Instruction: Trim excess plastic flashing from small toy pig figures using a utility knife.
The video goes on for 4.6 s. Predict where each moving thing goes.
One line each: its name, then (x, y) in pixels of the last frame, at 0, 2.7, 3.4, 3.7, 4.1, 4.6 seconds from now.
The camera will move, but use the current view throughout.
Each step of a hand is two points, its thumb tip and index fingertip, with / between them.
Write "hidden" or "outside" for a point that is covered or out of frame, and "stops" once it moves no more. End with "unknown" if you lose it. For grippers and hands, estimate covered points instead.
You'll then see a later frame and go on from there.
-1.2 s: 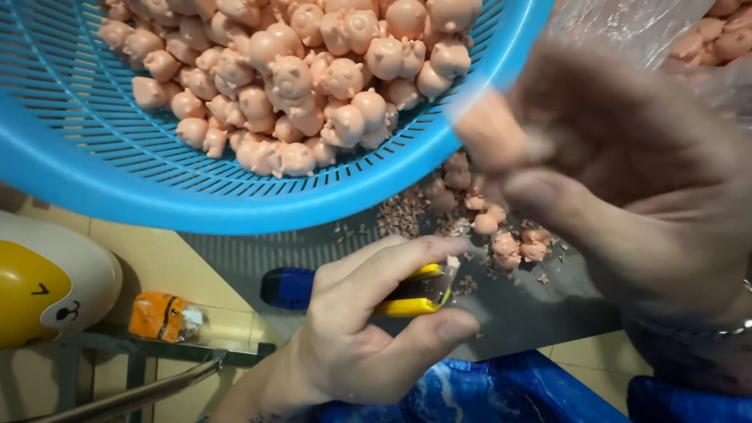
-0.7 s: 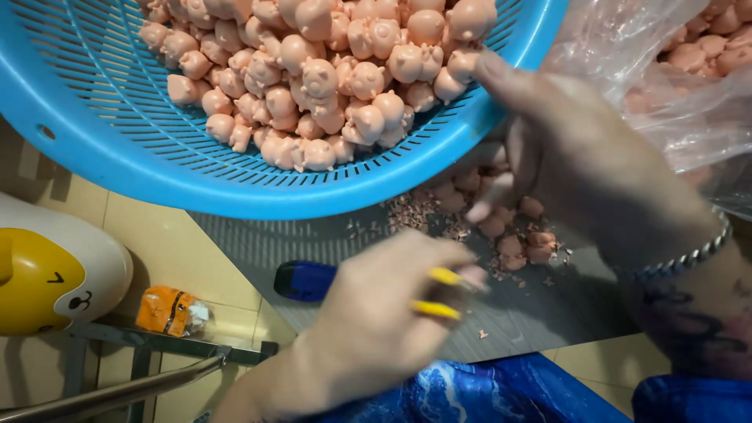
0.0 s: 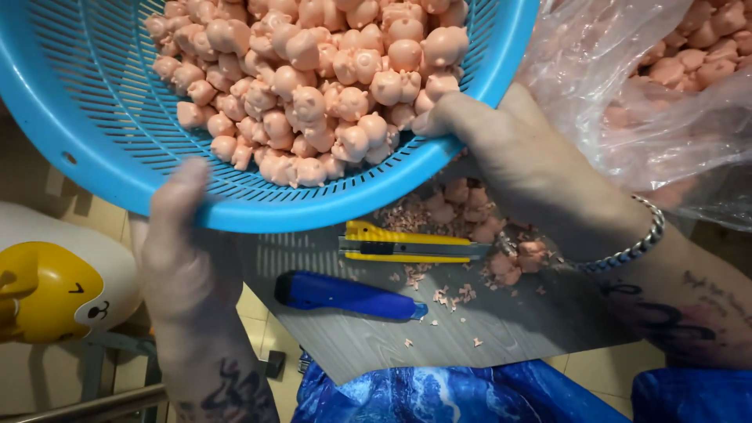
yellow utility knife: (411, 244) (504, 228) (531, 241) (537, 249) (544, 250) (546, 248)
pink toy pig: (504, 268) (504, 268) (544, 184) (544, 202) (563, 221) (549, 225)
left hand: (187, 181)/(174, 113) (513, 272)/(537, 218) (553, 264)/(562, 195) (556, 276)/(574, 204) (578, 271)/(571, 204) (572, 267)/(566, 199)
right hand: (436, 114)/(443, 143) (466, 295)/(466, 273) (599, 217)/(588, 147) (605, 226)/(596, 165) (586, 237)/(601, 187) (620, 212)/(582, 171)

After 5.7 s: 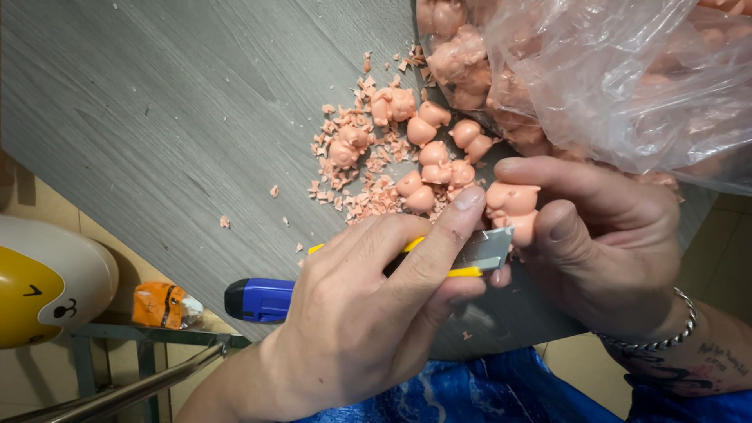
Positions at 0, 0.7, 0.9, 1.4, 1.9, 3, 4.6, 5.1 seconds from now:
yellow utility knife: (452, 255) (451, 272) (455, 270) (447, 254) (448, 256) (453, 263) (326, 174) (404, 230)
pink toy pig: (512, 211) (517, 234) (508, 224) (504, 212) (508, 218) (518, 226) hidden hidden
left hand: (474, 280)/(475, 203) (469, 295)/(484, 219) (462, 297)/(477, 216) (467, 280)/(470, 204) (467, 283)/(475, 213) (467, 288)/(479, 222) (324, 183)/(333, 118) (410, 216)/(411, 151)
right hand: (557, 224)/(514, 170) (546, 238)/(522, 195) (541, 226)/(507, 183) (513, 250)/(528, 198) (508, 262)/(532, 202) (520, 261)/(545, 214) (396, 148)/(416, 123) unknown

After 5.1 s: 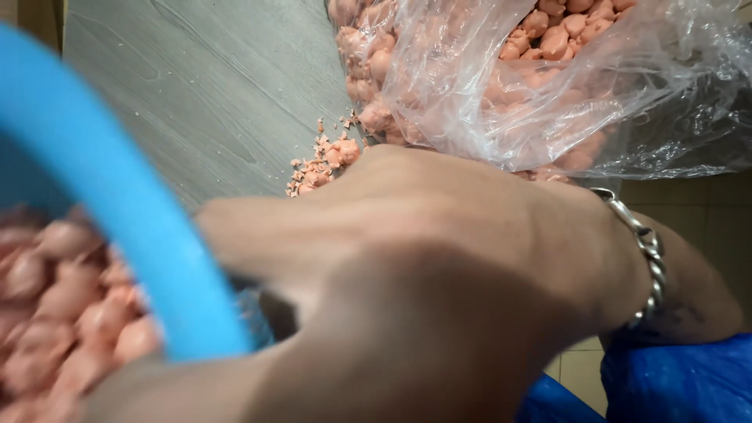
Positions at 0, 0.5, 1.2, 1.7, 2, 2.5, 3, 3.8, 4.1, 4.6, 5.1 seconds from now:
blue plastic basket: (94, 235) (105, 192) (201, 221) stops
yellow utility knife: (324, 258) (390, 290) (371, 339) (370, 379) (326, 345) (347, 285) stops
pink toy pig: hidden hidden hidden hidden (353, 218) (421, 247) (416, 258) (415, 248) (414, 251) (419, 254) (409, 252)
left hand: (327, 248)/(321, 203) (393, 306)/(397, 260) (378, 356)/(388, 300) (384, 402)/(399, 336) (340, 359)/(350, 295) (359, 307)/(348, 247) (366, 307)/(359, 256) (368, 302)/(368, 255) (367, 301)/(369, 259) (373, 306)/(377, 261) (371, 300)/(371, 259)

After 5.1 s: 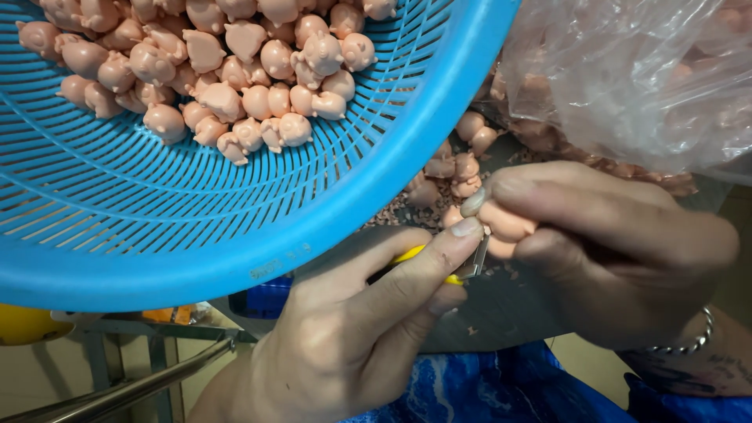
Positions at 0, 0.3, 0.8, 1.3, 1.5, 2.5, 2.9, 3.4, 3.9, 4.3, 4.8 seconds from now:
yellow utility knife: (429, 266) (442, 273) (389, 284) (393, 345) (382, 343) (434, 334) (434, 327) (425, 315) (431, 327) stops
pink toy pig: (505, 227) (513, 218) (313, 18) hidden hidden hidden hidden hidden hidden hidden hidden
pink toy pig: (454, 216) (454, 216) (454, 216) (460, 219) (462, 220) (486, 284) (491, 289) (487, 295) (489, 285) (483, 285) (488, 281)
left hand: (451, 285)/(476, 237) (448, 296)/(469, 236) (395, 317)/(403, 220) (412, 375)/(409, 286) (404, 368)/(394, 280) (447, 354)/(450, 308) (451, 346)/(457, 302) (447, 334)/(453, 291) (450, 350)/(453, 306) (446, 350)/(455, 308) (451, 347)/(463, 304)
right hand: (520, 260)/(514, 189) (540, 230)/(510, 174) (511, 202)/(498, 131) (451, 242)/(445, 203) (468, 245)/(460, 192) (481, 316)/(488, 257) (475, 324)/(489, 264) (472, 320)/(494, 273) (509, 310)/(494, 245) (510, 309)/(484, 243) (486, 305)/(490, 244)

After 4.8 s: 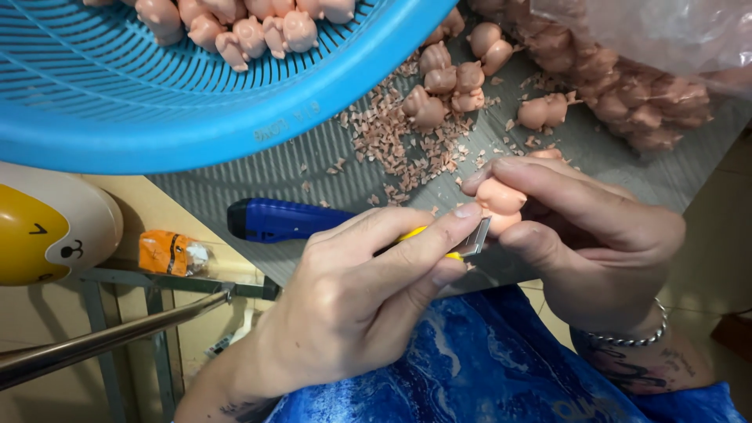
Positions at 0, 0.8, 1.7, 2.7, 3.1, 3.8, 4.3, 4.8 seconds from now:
yellow utility knife: (441, 243) (428, 207) (418, 158) (456, 181) (466, 182) (458, 167) (470, 166) (480, 189)
pink toy pig: (501, 206) (507, 152) hidden hidden hidden hidden hidden hidden
pink toy pig: (542, 112) (542, 112) hidden (502, 123) (524, 138) (516, 136) (517, 120) (536, 144)
left hand: (458, 267)/(474, 216) (440, 232)/(434, 148) (441, 188)/(438, 93) (481, 217)/(497, 110) (493, 217)/(508, 111) (485, 198)/(506, 90) (494, 198)/(507, 72) (502, 225)/(521, 142)
right hand: (495, 237)/(504, 171) (525, 187)/(509, 106) (481, 105)/(493, 26) (526, 170)/(518, 84) (537, 166)/(535, 81) (525, 150)/(516, 97) (535, 159)/(540, 53) (526, 196)/(558, 100)

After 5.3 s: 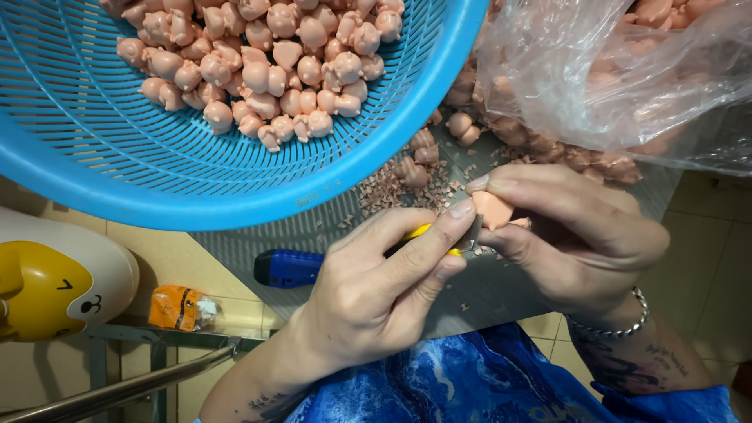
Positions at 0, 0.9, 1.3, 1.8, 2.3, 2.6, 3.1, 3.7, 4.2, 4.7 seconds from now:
yellow utility knife: (442, 240) (442, 234) (446, 237) (445, 240) (445, 242) (447, 241) (438, 239) (447, 238) (439, 225) (425, 244)
pink toy pig: (491, 209) (488, 194) (487, 198) (486, 202) (485, 205) (486, 202) (481, 203) (482, 201) (482, 194) (521, 139)
left hand: (458, 263)/(466, 216) (450, 253)/(451, 198) (456, 257)/(459, 215) (458, 262)/(462, 221) (455, 264)/(465, 222) (459, 259)/(467, 219) (443, 260)/(461, 219) (451, 258)/(460, 215) (438, 246)/(443, 199) (435, 262)/(435, 212)
right hand: (481, 236)/(500, 183) (508, 209)/(497, 166) (495, 237)/(483, 163) (492, 243)/(481, 167) (490, 242)/(485, 168) (491, 238)/(484, 164) (486, 237)/(479, 165) (479, 233)/(481, 172) (494, 228)/(474, 158) (511, 186)/(542, 99)

